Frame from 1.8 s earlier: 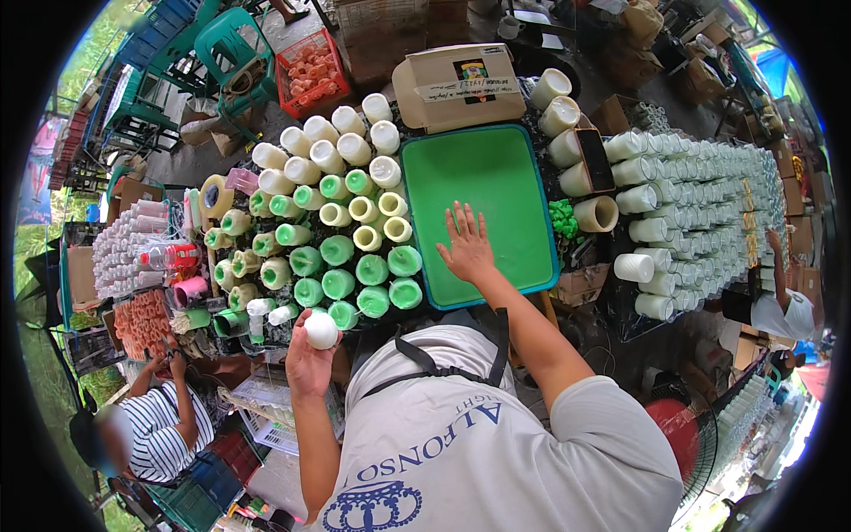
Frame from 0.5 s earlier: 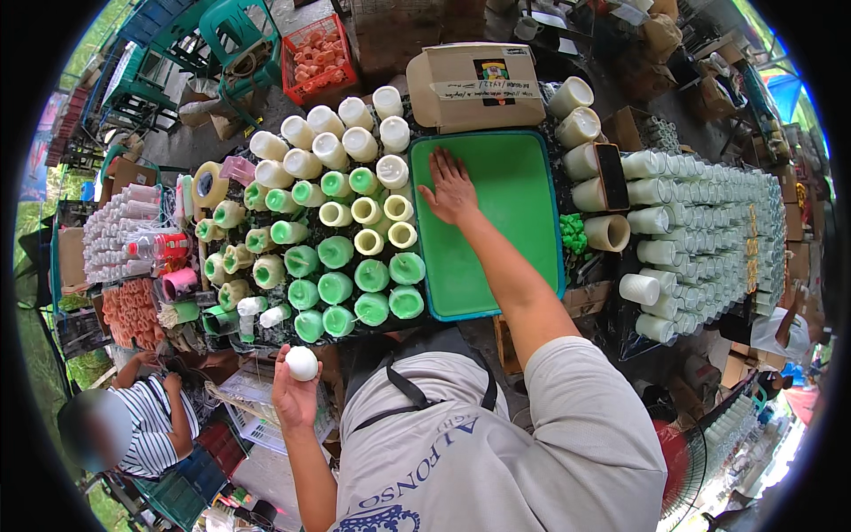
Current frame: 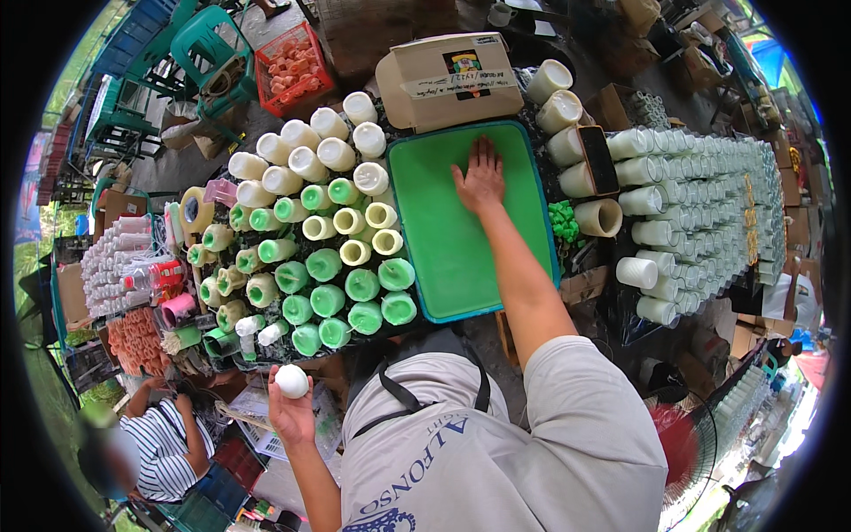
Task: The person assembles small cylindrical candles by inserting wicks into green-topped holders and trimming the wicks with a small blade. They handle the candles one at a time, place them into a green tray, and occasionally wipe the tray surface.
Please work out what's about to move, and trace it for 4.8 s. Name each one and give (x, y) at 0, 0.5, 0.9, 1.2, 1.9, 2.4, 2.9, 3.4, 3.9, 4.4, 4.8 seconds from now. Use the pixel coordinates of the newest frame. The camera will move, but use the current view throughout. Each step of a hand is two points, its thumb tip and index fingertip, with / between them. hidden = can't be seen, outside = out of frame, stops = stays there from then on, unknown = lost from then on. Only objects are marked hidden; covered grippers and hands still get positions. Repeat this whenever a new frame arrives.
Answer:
empty white silicone candle mold: (291, 382) (284, 368) (282, 361) (276, 360) (279, 356) (286, 356) (283, 367) (290, 361) (302, 351) (290, 360) (291, 353)
left hand: (270, 385)/(273, 367) (263, 373)/(266, 352) (259, 364)/(264, 342) (254, 363)/(259, 341) (257, 357)/(263, 334) (264, 358)/(268, 337) (262, 370)/(264, 350) (270, 364)/(274, 346) (279, 354)/(284, 334) (272, 362)/(275, 343) (272, 356)/(275, 336)
right hand: (453, 166)/(478, 139) (454, 214)/(477, 183) (442, 242)/(465, 209) (489, 233)/(514, 206) unknown

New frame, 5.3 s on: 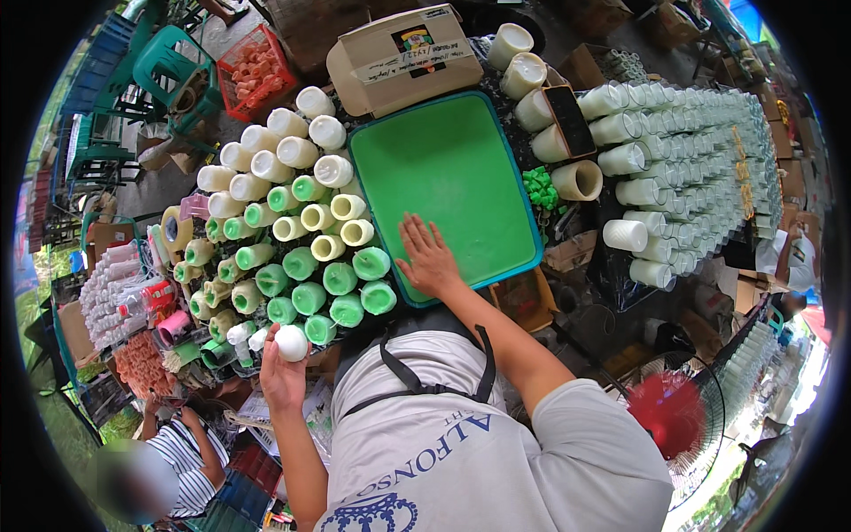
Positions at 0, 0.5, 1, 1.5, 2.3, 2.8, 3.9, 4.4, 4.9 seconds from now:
empty white silicone candle mold: (291, 343) (291, 351) (291, 350) (294, 348) (298, 352) (322, 306) (315, 334) (328, 322) (303, 315)
left hand: (270, 345)/(274, 326) (271, 355)/(273, 335) (271, 353)/(274, 332) (274, 350)/(277, 330) (279, 354)/(282, 334) (299, 311)/(307, 281) (316, 341)/(304, 326) (333, 341)/(317, 327) (304, 326)/(294, 318)
right hand: (402, 260)/(406, 224) (399, 252)/(399, 216) (478, 198)/(485, 163) (476, 197)/(485, 162) (451, 145)/(463, 112) (333, 295)/(331, 290) (322, 344)/(304, 322) (334, 321)/(326, 309) (313, 314)/(310, 306)

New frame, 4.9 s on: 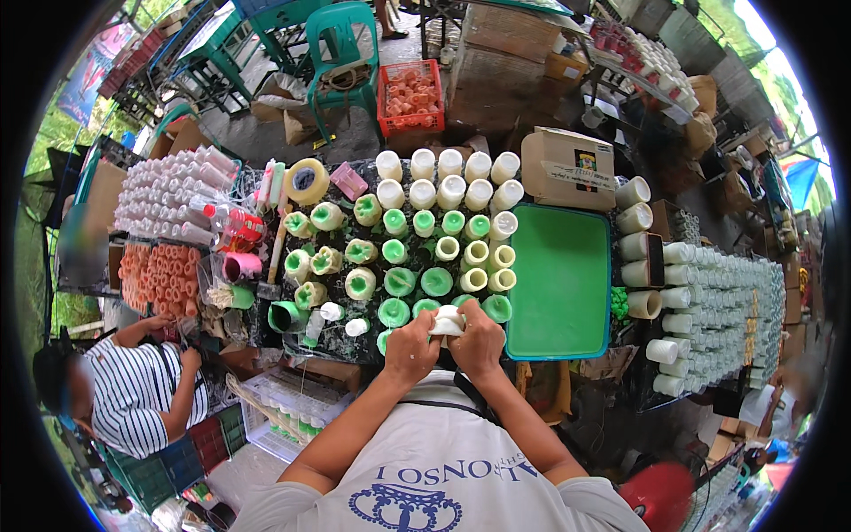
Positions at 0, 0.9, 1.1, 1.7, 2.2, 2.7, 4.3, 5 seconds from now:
empty white silicone candle mold: (447, 322) (448, 332) (442, 335) (439, 319) (415, 256) stops
white silicone mold with green candle: (394, 251) (394, 251) (394, 251) (394, 251) (394, 251) (394, 251) (396, 300) (444, 305)
left hand: (441, 331)/(435, 321) (439, 327)/(449, 314) (440, 308)/(454, 313) (410, 305)/(430, 307) (397, 329)/(409, 324) (389, 333)/(399, 327) (364, 291)/(395, 280) (417, 302)/(445, 299)
right hand: (454, 325)/(462, 317) (455, 336)/(451, 315) (448, 335)/(440, 312) (442, 328)/(446, 300) (426, 254)/(420, 251) (430, 256)/(427, 248) (389, 318)/(409, 264) (442, 316)/(442, 289)

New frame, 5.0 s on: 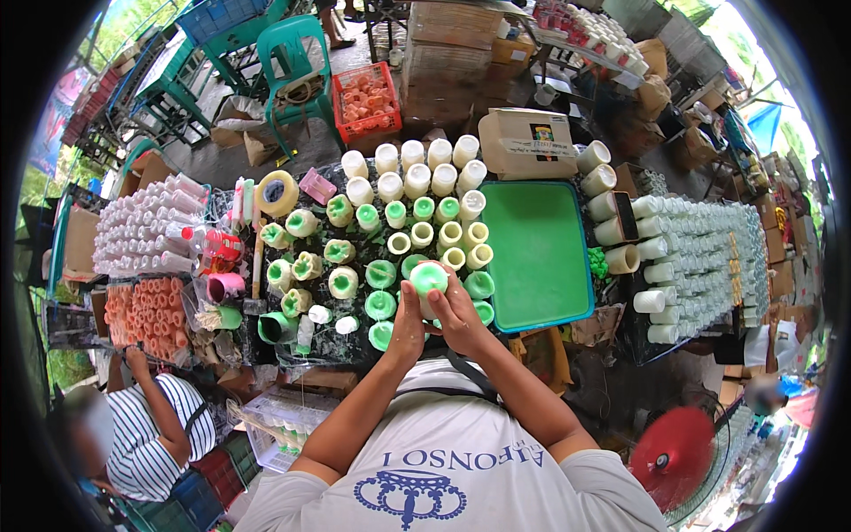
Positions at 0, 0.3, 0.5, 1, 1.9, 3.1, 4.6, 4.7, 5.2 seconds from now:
white silicone mold with green candle: (428, 282) (428, 277) (436, 276) (438, 281) (434, 285) (413, 295) (416, 305) (415, 305) (422, 311)
left hand: (401, 282)/(428, 279) (413, 281)/(434, 273) (419, 285)/(436, 272) (412, 287)/(441, 273) (398, 278)/(444, 271) (388, 286)/(415, 274) (392, 275)/(417, 284) (394, 275)/(417, 287) (406, 279)/(425, 292)
right hand: (428, 290)/(424, 267) (434, 294)/(428, 262) (436, 287)/(428, 261) (451, 287)/(430, 265) (441, 299)/(432, 262) (424, 281)/(401, 282) (416, 300)/(426, 297) (417, 300)/(426, 298) (423, 292)/(437, 302)

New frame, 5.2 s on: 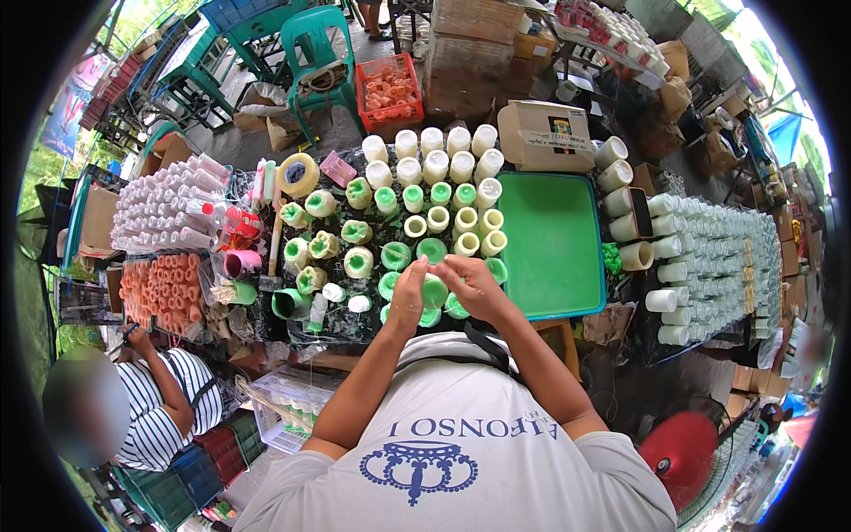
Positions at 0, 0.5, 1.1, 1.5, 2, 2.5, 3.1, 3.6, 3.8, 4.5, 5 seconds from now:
white silicone mold with green candle: (433, 290) (435, 290) (436, 280) (433, 274) (432, 271) (434, 270) (440, 258) (443, 260) (437, 257) (437, 257) (458, 251)
left hand: (420, 259)/(437, 273) (423, 257)/(439, 268) (416, 251)/(441, 263) (408, 249)/(438, 255) (406, 251)/(435, 253) (407, 251)/(436, 252) (412, 248)/(441, 246) (418, 251)/(437, 251) (409, 245)/(438, 246) (410, 241)/(447, 249) (438, 245)/(452, 249)
right hand: (434, 271)/(448, 282) (438, 267)/(447, 281) (442, 261)/(450, 274) (445, 257)/(448, 271) (447, 256)/(450, 267) (447, 255)/(450, 268) (460, 247)/(461, 256) (457, 253)/(466, 265) (458, 251)/(460, 256) (451, 261)/(458, 265) (459, 252)/(466, 235)

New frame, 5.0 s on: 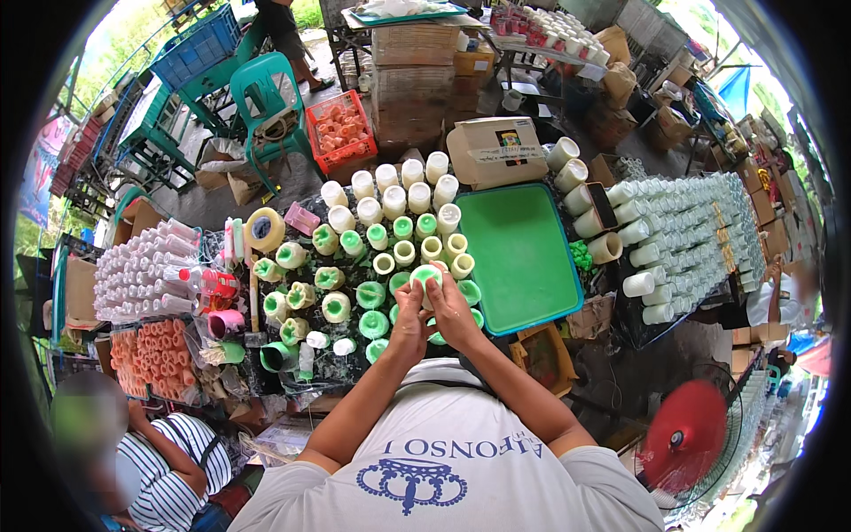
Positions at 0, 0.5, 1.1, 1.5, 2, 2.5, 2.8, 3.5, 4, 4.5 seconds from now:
white silicone mold with green candle: (425, 282) (429, 280) (413, 285) (410, 286) (407, 287) (373, 283) (396, 285) (394, 293) (394, 297) (411, 303)
left hand: (406, 281)/(420, 281) (405, 285)/(418, 275) (393, 288)/(413, 271) (389, 287)/(416, 272) (381, 282)/(400, 263) (351, 285)/(362, 263) (371, 285)/(390, 262) (362, 292)/(382, 275) (364, 289)/(384, 279) (376, 281)/(398, 277)
right hand: (426, 283)/(431, 265) (431, 281)/(427, 260) (413, 289)/(410, 254) (427, 285)/(412, 256) (430, 286)/(418, 268) (428, 278)/(428, 252) (402, 291)/(399, 254) (414, 286)/(398, 268) (419, 280)/(410, 275) (439, 269)/(421, 280)

